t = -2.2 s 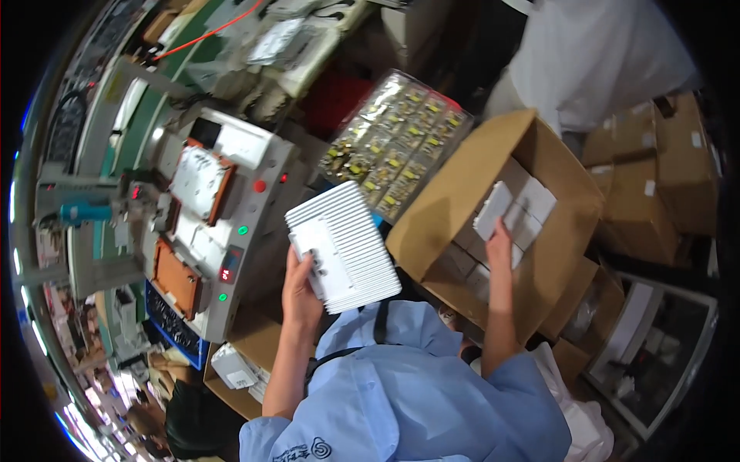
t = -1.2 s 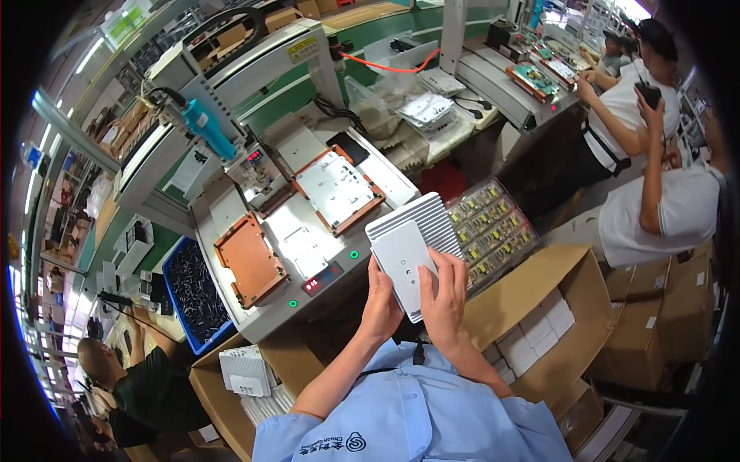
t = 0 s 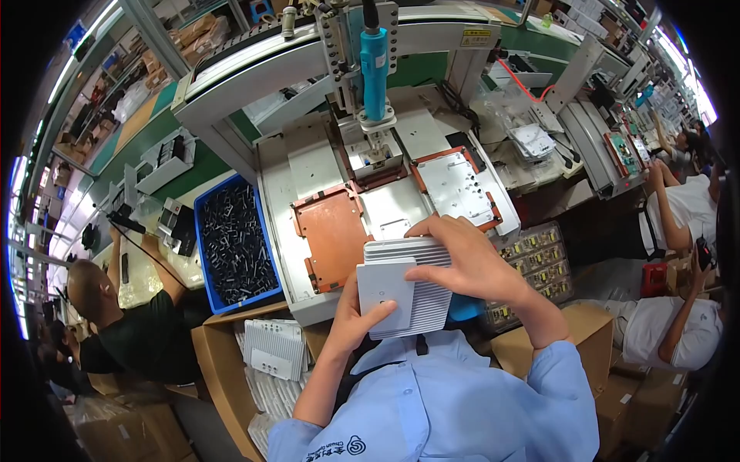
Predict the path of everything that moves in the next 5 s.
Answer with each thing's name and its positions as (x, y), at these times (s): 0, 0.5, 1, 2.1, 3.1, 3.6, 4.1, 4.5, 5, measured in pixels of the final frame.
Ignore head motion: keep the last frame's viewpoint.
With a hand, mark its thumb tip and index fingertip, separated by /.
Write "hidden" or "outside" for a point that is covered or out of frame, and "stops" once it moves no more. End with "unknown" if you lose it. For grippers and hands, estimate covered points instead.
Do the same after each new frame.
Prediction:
white ribbed metal housing: (407, 286) (408, 258) (393, 264) (397, 264) (399, 281) (396, 286) (404, 271) (342, 227) (333, 235)
small white cover plate: (385, 295) (381, 261) (365, 263) (374, 264) (376, 289) (375, 291) (395, 259) hidden hidden
left hand: (394, 304)/(378, 267) (388, 256)/(369, 235) (364, 249)/(361, 241) (338, 250)/(367, 242) (364, 282)/(367, 263) (374, 285)/(367, 266) (401, 273)/(400, 254) (363, 246)/(344, 206) (366, 232)/(340, 216)
right hand: (414, 277)/(417, 237) (398, 212)/(403, 205) (373, 211)/(384, 202) (395, 302)/(360, 245) (398, 327)/(369, 282) (395, 321)/(375, 277) (408, 254)/(389, 213) (371, 237)/(361, 228) (360, 207)/(355, 217)

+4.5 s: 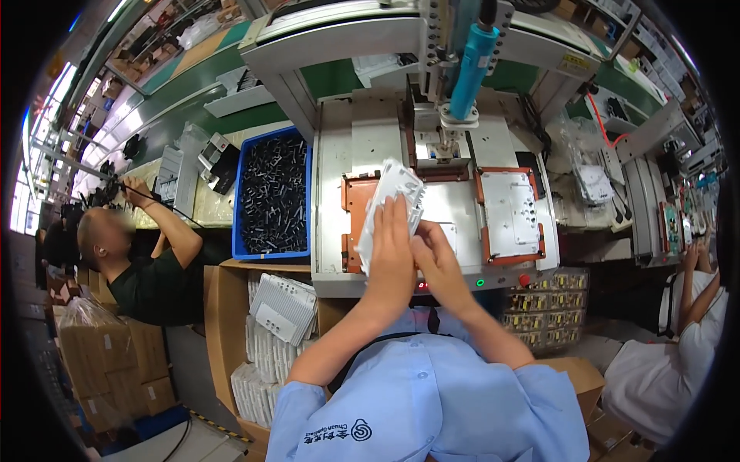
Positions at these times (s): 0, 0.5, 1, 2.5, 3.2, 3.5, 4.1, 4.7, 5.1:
white ribbed metal housing: (390, 217) (374, 219) (377, 220) (375, 220) (375, 179) stops
left hand: (406, 242)/(399, 198) (411, 227)/(389, 202) (407, 239)/(394, 213) (408, 258)/(394, 217) (386, 296)/(385, 289) (383, 320)/(391, 294) (415, 324)/(429, 304) (423, 319)/(437, 300) (437, 300)/(442, 276)
right hand: (417, 237)/(409, 223) (411, 198)/(403, 207) (414, 207)/(419, 215) (433, 211)/(437, 193) (497, 291)/(494, 284) (494, 287)/(491, 280) (536, 248)/(540, 244) (520, 173)/(524, 174) (517, 200)/(523, 199)

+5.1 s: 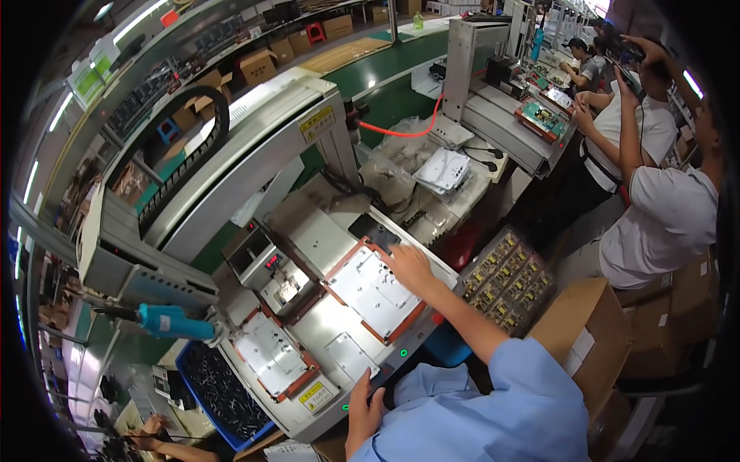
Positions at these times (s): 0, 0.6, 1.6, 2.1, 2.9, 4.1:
white ribbed metal housing: (373, 291) (393, 233) (452, 163) (445, 165) stops
white ribbed metal housing: (291, 454) (291, 454) (291, 454) (291, 454) (303, 451) (255, 458)
small black plastic clip: hidden hidden hidden hidden (252, 408) outside
left hand: (382, 391)/(371, 371) (383, 355)/(353, 334) (387, 359)/(368, 342) (316, 406)/(322, 402) outside outside
right hand: (383, 261)/(390, 253) (420, 232)/(425, 218) (467, 164)/(478, 170) (383, 303)/(378, 298) (256, 406)/(254, 404) outside

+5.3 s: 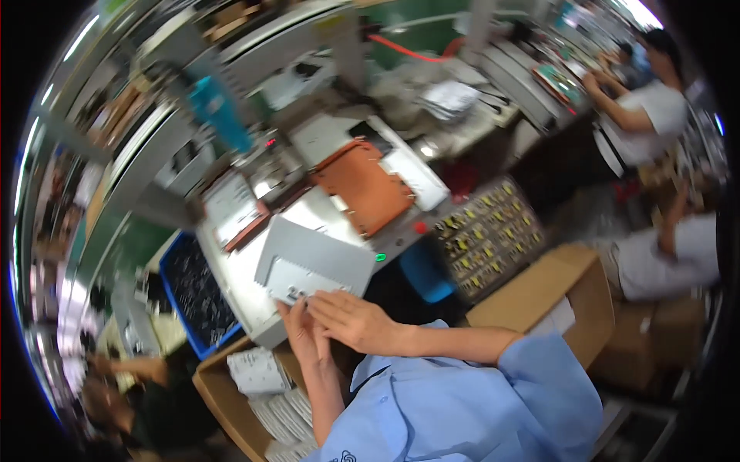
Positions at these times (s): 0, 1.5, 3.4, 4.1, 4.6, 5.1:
white ribbed metal housing: (314, 266) (465, 321) (376, 338) (362, 344) (367, 318) (357, 303)
small white cover plate: hidden (468, 350) (408, 313) (342, 333) (323, 315) (337, 292)
left hand: (301, 302)/(282, 284) (445, 311)/(446, 302) (379, 305)/(397, 291) (353, 304)/(373, 299) (342, 267)/(369, 277) (337, 276)/(355, 266)
right hand: (331, 329)/(318, 305) (476, 356)/(478, 353) (413, 314)/(405, 298) (334, 317)/(318, 297) (323, 314)/(299, 311) (347, 303)/(332, 295)

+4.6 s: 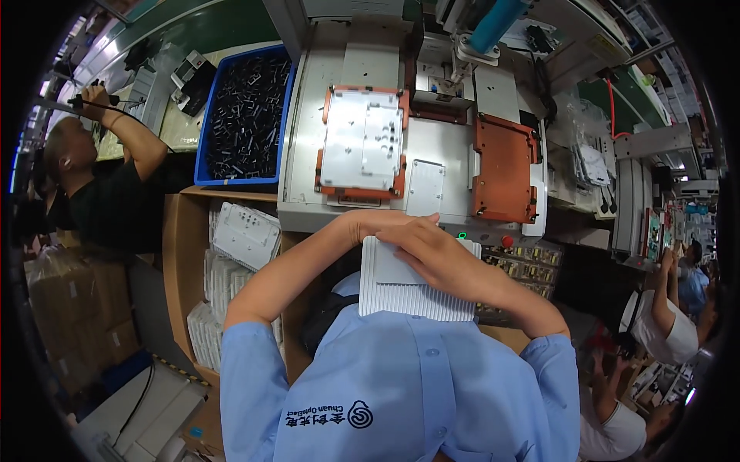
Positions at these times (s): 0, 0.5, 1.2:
white ribbed metal housing: (416, 281) (428, 268) (543, 178)
small white cover plate: (405, 261) (426, 244) hidden
left hand: (433, 217)/(440, 243) (433, 228)/(444, 227) (542, 242)/(551, 174)
right hand: (401, 258)/(383, 238) (424, 261)/(423, 246) (549, 207)/(550, 196)

